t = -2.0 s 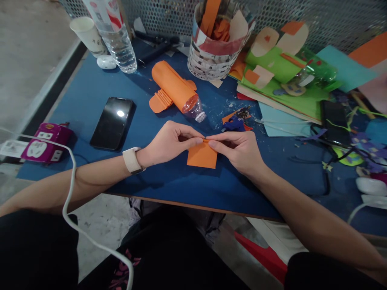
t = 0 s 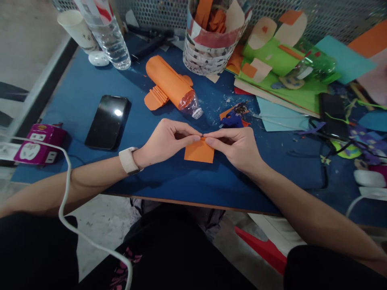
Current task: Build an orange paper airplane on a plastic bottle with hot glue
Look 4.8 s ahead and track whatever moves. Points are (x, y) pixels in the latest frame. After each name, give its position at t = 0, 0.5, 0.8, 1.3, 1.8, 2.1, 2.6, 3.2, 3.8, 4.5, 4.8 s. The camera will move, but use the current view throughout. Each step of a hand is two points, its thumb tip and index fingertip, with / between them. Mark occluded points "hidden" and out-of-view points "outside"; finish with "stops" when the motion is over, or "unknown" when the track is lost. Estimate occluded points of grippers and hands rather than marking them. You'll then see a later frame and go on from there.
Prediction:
small folded orange paper: (200, 150) (199, 149) (200, 148) (200, 148) (200, 146) (201, 146) (200, 145) (200, 145) (201, 144) (202, 141) (202, 140)

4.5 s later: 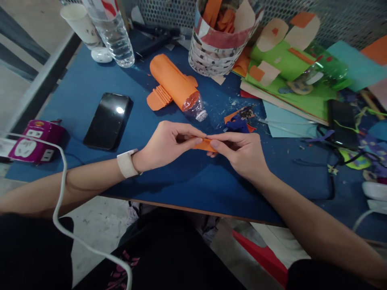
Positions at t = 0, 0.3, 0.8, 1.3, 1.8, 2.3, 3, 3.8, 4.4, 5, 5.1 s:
small folded orange paper: (206, 145) (205, 144) (204, 143) (205, 141) (204, 141) (206, 140) (209, 148) (208, 153) (202, 135) (199, 133) (199, 132)
blue and orange hot glue gun: (237, 123) (237, 123) (237, 123) (237, 123) (237, 123) (237, 123) (237, 123) (237, 123) (239, 126) (275, 108) (269, 111)
left hand: (207, 140)/(207, 139) (208, 141)/(207, 139) (209, 140)/(207, 139) (209, 141)/(206, 139) (211, 138)/(205, 141) (208, 140)/(204, 136) (210, 157)/(207, 149) (223, 163)/(210, 156) (215, 141)/(196, 137) (211, 137)/(196, 133) (211, 138)/(196, 132)
right hand: (203, 143)/(203, 139) (202, 143)/(203, 138) (204, 143)/(205, 138) (204, 141)/(204, 138) (203, 143)/(205, 140) (202, 145)/(205, 139) (202, 145)/(210, 134) (200, 154)/(211, 152) (236, 138)/(246, 134) (250, 123)/(259, 125) (251, 127)/(251, 129)

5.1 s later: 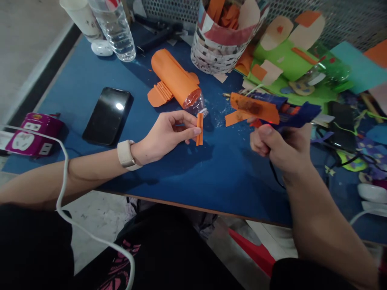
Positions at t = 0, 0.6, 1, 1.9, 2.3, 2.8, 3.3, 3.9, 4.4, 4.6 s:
small folded orange paper: (200, 129) (198, 126) (199, 128) (199, 129) (199, 131) (200, 132) (201, 134) (201, 136) stops
blue and orange hot glue gun: (270, 110) (257, 126) (247, 135) (243, 138) (244, 136) (246, 133) (250, 129) (252, 127) stops
left hand: (211, 135)/(197, 130) (211, 127)/(196, 128) (213, 129)/(197, 129) (211, 130)/(197, 130) (214, 132)/(198, 131) (213, 132)/(200, 133) (214, 136)/(200, 135) (216, 140)/(200, 137) (216, 144)/(201, 139) (216, 143)/(201, 138)
right hand: (252, 126)/(251, 128) (249, 136)/(243, 138) (238, 147)/(235, 148) (236, 151)/(238, 158) (234, 148)/(241, 152) (238, 143)/(242, 150) (241, 138)/(238, 142) (243, 136)/(239, 142) (244, 135)/(241, 138) (243, 134)/(242, 142)

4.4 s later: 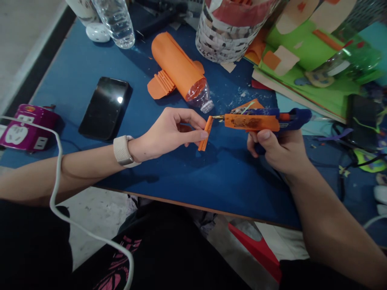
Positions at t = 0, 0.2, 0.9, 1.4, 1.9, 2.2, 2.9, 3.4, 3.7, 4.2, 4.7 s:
blue and orange hot glue gun: (267, 120) (267, 119) (314, 95) (260, 124) (246, 118) (248, 119) (253, 122) stops
left hand: (222, 140)/(205, 134) (222, 140)/(205, 134) (227, 147)/(206, 137) (224, 143)/(204, 135) (222, 146)/(206, 135) (225, 145)/(207, 136) (224, 142)/(207, 137) stops
right hand: (254, 131)/(249, 134) (254, 129)/(250, 138) (278, 99)/(278, 112) (258, 136)/(266, 124) (239, 129)/(256, 115) (209, 128)/(208, 118) (238, 106)/(237, 109) (225, 117)/(226, 126) (232, 100)/(227, 108) (273, 80)/(273, 89) (270, 84)/(260, 88)

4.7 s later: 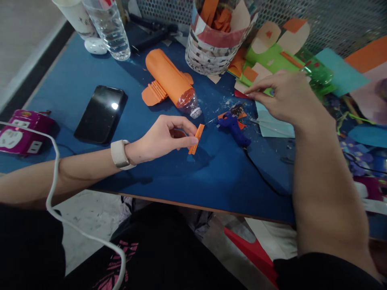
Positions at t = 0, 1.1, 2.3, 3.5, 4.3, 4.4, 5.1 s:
right hand: (249, 94)/(242, 97) (227, 110)/(222, 111) (244, 81)/(263, 95) (254, 101)/(247, 100) (253, 103)/(243, 106) (253, 102)/(242, 106) (250, 100)/(245, 101)

